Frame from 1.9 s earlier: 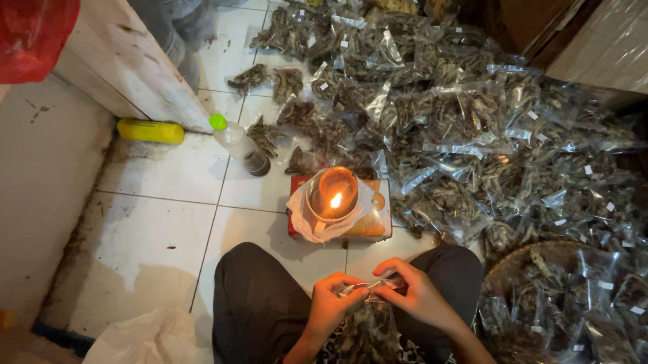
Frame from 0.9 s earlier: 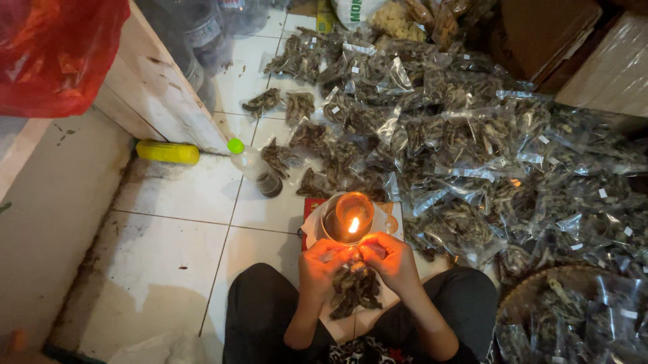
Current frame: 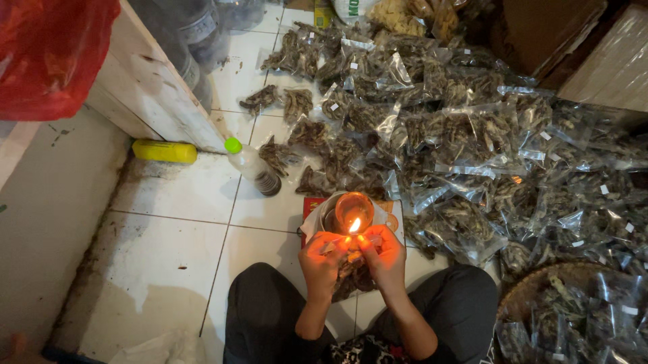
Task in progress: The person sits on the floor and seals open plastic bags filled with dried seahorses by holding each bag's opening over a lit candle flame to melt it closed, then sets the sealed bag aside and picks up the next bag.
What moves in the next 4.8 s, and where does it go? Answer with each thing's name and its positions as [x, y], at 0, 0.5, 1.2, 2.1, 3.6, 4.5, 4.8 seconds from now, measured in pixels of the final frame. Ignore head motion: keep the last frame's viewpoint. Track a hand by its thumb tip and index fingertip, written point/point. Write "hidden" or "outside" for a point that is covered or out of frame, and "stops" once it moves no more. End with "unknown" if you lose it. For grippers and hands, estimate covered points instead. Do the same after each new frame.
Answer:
clear plastic bag of dried seahorses: [352, 270] [347, 270] [343, 268] [341, 268] [346, 273] [367, 257] [368, 261]
left hand: [345, 242]/[342, 242] [336, 243]/[335, 245] [333, 243]/[331, 244] [328, 243]/[326, 245] [335, 260]/[332, 257] [344, 248]/[343, 247] [348, 245]/[344, 241]
right hand: [362, 238]/[362, 238] [359, 235]/[360, 235] [359, 232]/[360, 231] [356, 228]/[358, 227] [358, 256]/[367, 240] [384, 236]/[379, 240] [383, 233]/[378, 236]

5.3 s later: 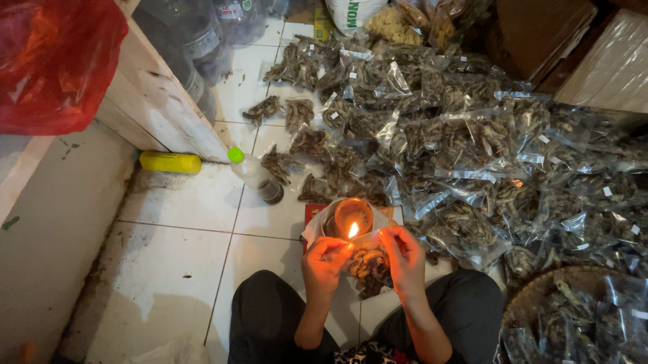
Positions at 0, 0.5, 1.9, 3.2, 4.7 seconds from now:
clear plastic bag of dried seahorses: [370, 266] [370, 265] [371, 264] [373, 265] [399, 296]
left hand: [349, 246]/[344, 245] [351, 245]/[346, 243] [349, 246]/[344, 245] [349, 246]/[347, 244] [381, 283]/[378, 278]
right hand: [386, 235]/[380, 236] [390, 236]/[384, 236] [404, 236]/[398, 235] [410, 242]/[405, 242] [430, 288]/[425, 284]

